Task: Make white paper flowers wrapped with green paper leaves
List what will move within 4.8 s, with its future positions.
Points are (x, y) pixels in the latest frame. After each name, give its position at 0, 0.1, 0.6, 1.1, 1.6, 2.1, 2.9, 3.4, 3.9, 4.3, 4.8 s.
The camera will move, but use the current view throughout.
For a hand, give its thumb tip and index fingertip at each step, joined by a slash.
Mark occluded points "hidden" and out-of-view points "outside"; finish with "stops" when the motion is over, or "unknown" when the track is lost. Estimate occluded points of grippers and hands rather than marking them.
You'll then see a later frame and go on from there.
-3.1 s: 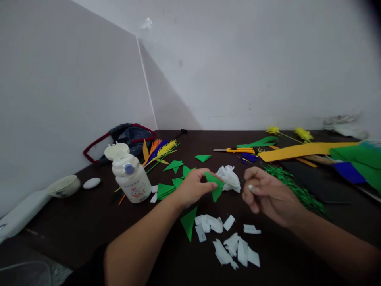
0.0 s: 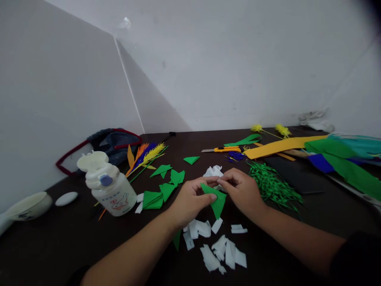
green paper triangle: (216, 199) (216, 199) (212, 197) (213, 198) (205, 186) (202, 183) stops
left hand: (217, 197)/(215, 196) (217, 197)/(218, 188) (213, 194)/(211, 189) (215, 195)/(212, 191) (207, 184)/(200, 187) (204, 182)/(197, 185) (202, 181)/(197, 182) (203, 181)/(197, 183) (204, 183)/(198, 184) (206, 183)/(197, 184) (207, 183)/(198, 179)
right hand: (221, 180)/(221, 183) (222, 180)/(219, 182) (219, 183)/(212, 182) (221, 187)/(216, 189) (221, 175)/(220, 179) (220, 184)/(216, 187) (217, 177)/(216, 179) (216, 178)/(217, 178) (215, 180)/(209, 178) (213, 183)/(205, 179) (211, 184)/(205, 176)

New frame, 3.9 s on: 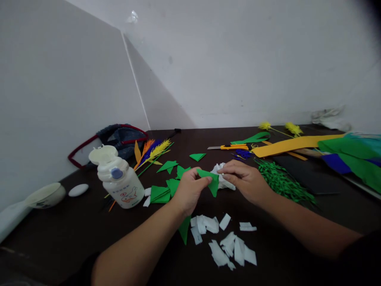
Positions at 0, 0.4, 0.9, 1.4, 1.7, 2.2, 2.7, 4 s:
left hand: (213, 179)/(206, 179) (215, 179)/(206, 180) (216, 179)/(207, 175) (216, 179)/(208, 175) (217, 179)/(211, 176) (216, 182)/(216, 185) (214, 183)/(215, 188) (213, 178)/(213, 182)
right hand: (224, 176)/(218, 174) (222, 179)/(213, 175) (220, 180)/(214, 172) (220, 178)/(216, 178) (220, 179)/(217, 182) (221, 179)/(215, 178) (222, 182)/(214, 183) (223, 183)/(220, 185)

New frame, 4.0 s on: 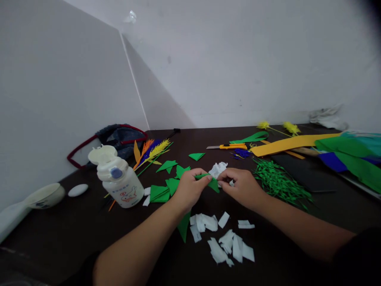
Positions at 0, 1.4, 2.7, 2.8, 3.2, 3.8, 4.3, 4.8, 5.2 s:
green paper triangle: (211, 182) (209, 180) (212, 176) (212, 178) (221, 184) (216, 186) (216, 186) (214, 185) (213, 184)
left hand: (212, 177)/(212, 181) (217, 183)/(216, 185) (209, 173)/(208, 177) (208, 171)/(209, 172) (215, 185)/(215, 191) (215, 187)/(217, 193) (214, 186)/(215, 188) stops

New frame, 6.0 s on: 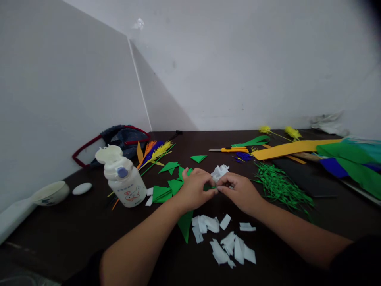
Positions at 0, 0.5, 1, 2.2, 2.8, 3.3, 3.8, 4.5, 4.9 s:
green paper triangle: (213, 188) (214, 186) (215, 187) (214, 186) (217, 190) (220, 195) (222, 197) (224, 189) (226, 188)
left hand: (216, 191)/(215, 188) (215, 188)/(213, 188) (216, 190)/(212, 186) (217, 189)/(213, 188) (224, 190)/(218, 193) (226, 191)/(222, 198) (227, 193)/(225, 201) (226, 193)/(227, 202) (225, 193)/(228, 203)
right hand: (221, 187)/(218, 188) (221, 188)/(217, 188) (220, 186)/(217, 187) (221, 183)/(220, 186) (221, 181)/(220, 184) (224, 175)/(225, 180) (222, 180)/(231, 186) (222, 176)/(228, 183) (223, 176)/(234, 184)

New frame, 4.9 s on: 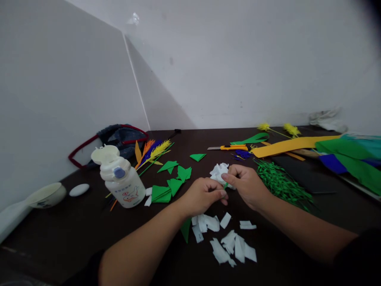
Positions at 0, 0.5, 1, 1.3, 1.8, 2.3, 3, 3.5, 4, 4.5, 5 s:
green paper triangle: (226, 187) (228, 186) (225, 184) (228, 185) (230, 187) (255, 183) hidden hidden hidden hidden hidden
green paper triangle: (186, 230) (186, 230) (186, 230) (186, 230) (186, 230) (186, 230) (186, 230) (186, 230) (199, 188) (200, 171) (205, 177)
left hand: (225, 192)/(228, 202) (228, 197)/(227, 194) (228, 188)/(223, 193) (226, 190)/(223, 195) (227, 194)/(222, 197) (225, 188)/(216, 190) (206, 170)/(203, 177) (198, 171)/(196, 175) (205, 181)/(205, 182) (206, 172)/(199, 175) (206, 171)/(201, 176)
right hand: (223, 175)/(234, 183) (222, 173)/(234, 182) (223, 176)/(223, 179) (224, 175)/(234, 182) (228, 176)/(241, 186) (247, 171)/(265, 179) (229, 196)/(223, 195) (195, 211)/(190, 211) (211, 180)/(208, 183) (204, 177)/(208, 179) (224, 177)/(226, 177)

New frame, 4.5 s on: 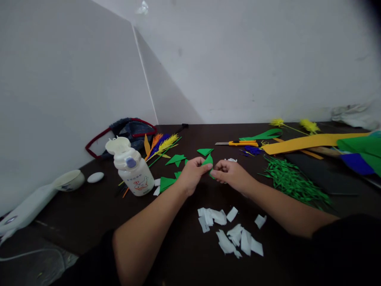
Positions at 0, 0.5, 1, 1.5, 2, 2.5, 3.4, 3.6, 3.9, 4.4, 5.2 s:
green paper triangle: (208, 163) (214, 170) (223, 173) (226, 174) (223, 170) (225, 171) (226, 170) (228, 171) (225, 168) (233, 170) (223, 161)
small white paper strip: (260, 221) (260, 221) (260, 221) (260, 221) (264, 221) (252, 202) (245, 187) hidden hidden hidden hidden
left hand: (214, 165)/(207, 169) (214, 165)/(208, 170) (214, 164)/(208, 170) (216, 165)/(210, 171) (214, 164)/(209, 171) (215, 165)/(211, 171) (218, 163)/(213, 170) (220, 164)/(218, 170) (217, 162)/(216, 167) (219, 164)/(219, 168) (211, 159)/(208, 166)
right hand: (212, 171)/(216, 173) (232, 172)/(233, 172) (237, 170)/(239, 169) (241, 214)/(233, 208) (264, 223)/(256, 218) (255, 202)/(251, 200) (247, 188)/(245, 186) (232, 175)/(230, 176) (227, 172)/(224, 172) (227, 175)/(231, 177) (227, 179)/(225, 181)

